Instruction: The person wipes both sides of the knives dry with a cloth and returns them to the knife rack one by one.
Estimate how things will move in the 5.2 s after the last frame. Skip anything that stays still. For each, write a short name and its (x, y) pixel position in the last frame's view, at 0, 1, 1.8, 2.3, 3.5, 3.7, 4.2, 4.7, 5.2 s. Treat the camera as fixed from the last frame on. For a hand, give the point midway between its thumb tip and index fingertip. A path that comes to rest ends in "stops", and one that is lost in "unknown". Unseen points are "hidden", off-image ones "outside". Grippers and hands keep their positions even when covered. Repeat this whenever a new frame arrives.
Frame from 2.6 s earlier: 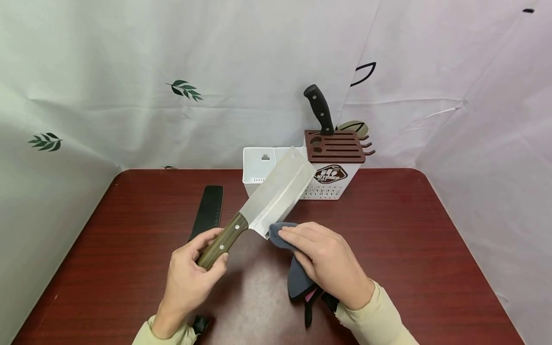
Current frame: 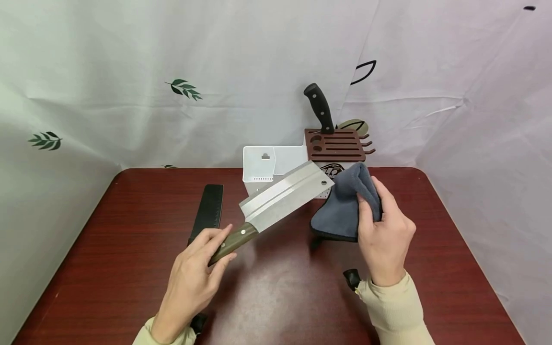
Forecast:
steel cleaver with wooden handle: (267, 210) (271, 215) (268, 214) (270, 214) (255, 221) (255, 220) (256, 217) (273, 216) (276, 220)
blue-grey cloth: (347, 204) (326, 186) (322, 187) (319, 190) (297, 201) (300, 204) (305, 202) (333, 195) (330, 194)
right hand: (366, 186) (320, 184) (306, 201) (295, 209) (276, 234) (278, 236) (288, 234) (318, 210) (311, 208)

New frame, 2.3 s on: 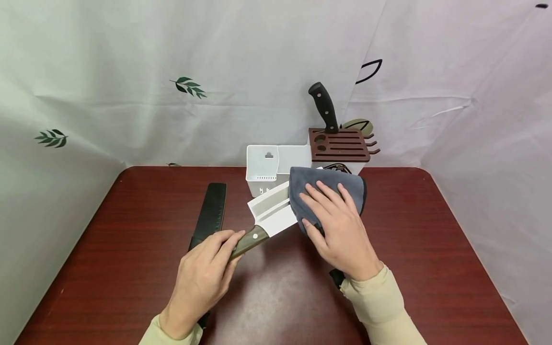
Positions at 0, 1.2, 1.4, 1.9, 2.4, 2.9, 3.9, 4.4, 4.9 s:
steel cleaver with wooden handle: (273, 214) (258, 220) (258, 220) (260, 217) (277, 216) (280, 220) (262, 238) (268, 222) (276, 217)
blue-grey cloth: (323, 190) (301, 201) (303, 204) (308, 202) (337, 195) (334, 194) (303, 213) (313, 209) (333, 199)
right hand: (299, 208) (280, 234) (281, 235) (292, 234) (322, 210) (315, 208) (285, 242) (295, 236) (314, 215)

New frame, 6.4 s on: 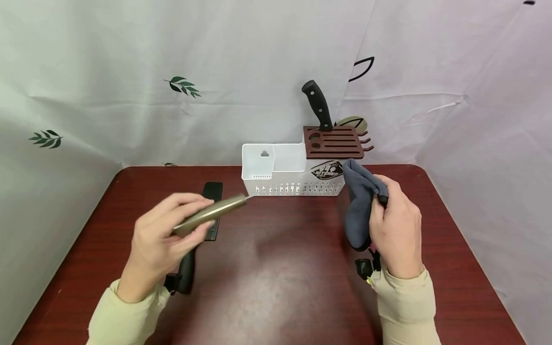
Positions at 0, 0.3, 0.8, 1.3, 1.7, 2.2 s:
steel cleaver with wooden handle: (240, 200) (258, 160) (284, 125) (289, 127) (286, 135) hidden
left hand: (205, 213) (202, 175) (231, 126) (239, 115) (240, 122) unknown

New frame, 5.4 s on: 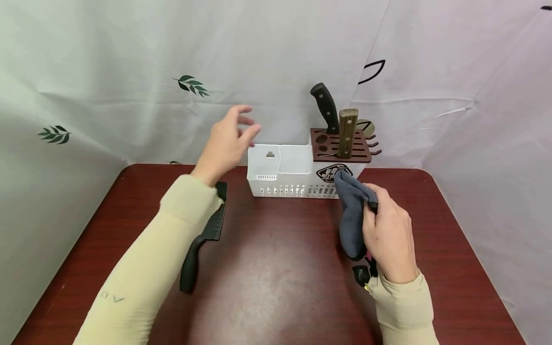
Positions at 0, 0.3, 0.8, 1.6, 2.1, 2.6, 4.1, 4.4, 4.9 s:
all-black cleaver knife: (211, 229) (211, 229) (211, 229) (207, 227) (208, 227) (208, 223) (222, 205) (235, 206) (257, 216)
left hand: (252, 116) (210, 152) (186, 212) (184, 254) (186, 258) (187, 254) (197, 237) (207, 242) (223, 252)
right hand: (367, 192) (366, 193) (364, 193) (364, 193) (364, 193) (363, 192) (359, 192) stops

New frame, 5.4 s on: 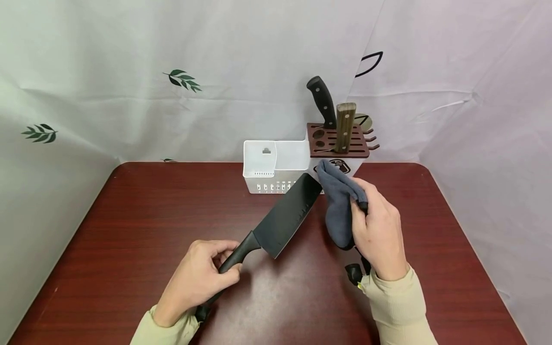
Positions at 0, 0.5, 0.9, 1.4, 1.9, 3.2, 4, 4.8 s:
all-black cleaver knife: (273, 231) (276, 231) (277, 231) (278, 229) (273, 229) (273, 197) (267, 223) (275, 230)
blue-grey cloth: (339, 203) (323, 196) (318, 192) (318, 191) (307, 199) (281, 222) (300, 206) (316, 197)
left hand: (233, 268) (240, 267) (242, 267) (241, 268) (240, 266) (236, 251) (234, 259) (237, 267)
right hand: (351, 187) (323, 197) (317, 197) (318, 207) (299, 221) (278, 248) (305, 221) (320, 204)

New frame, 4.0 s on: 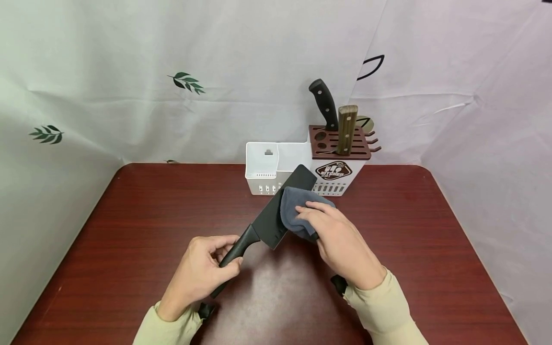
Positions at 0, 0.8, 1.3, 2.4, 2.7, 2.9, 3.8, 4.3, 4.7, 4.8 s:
all-black cleaver knife: (269, 223) (277, 231) (278, 231) (261, 229) (256, 228) (253, 228) (262, 218) stops
blue-grey cloth: (302, 207) (318, 198) (316, 192) (292, 214) (287, 220) (285, 222) (294, 216) (315, 214) (326, 213) (327, 213)
right hand: (306, 222) (321, 205) (317, 208) (284, 237) (281, 246) (279, 250) (301, 230) (321, 212) (337, 203) (338, 202)

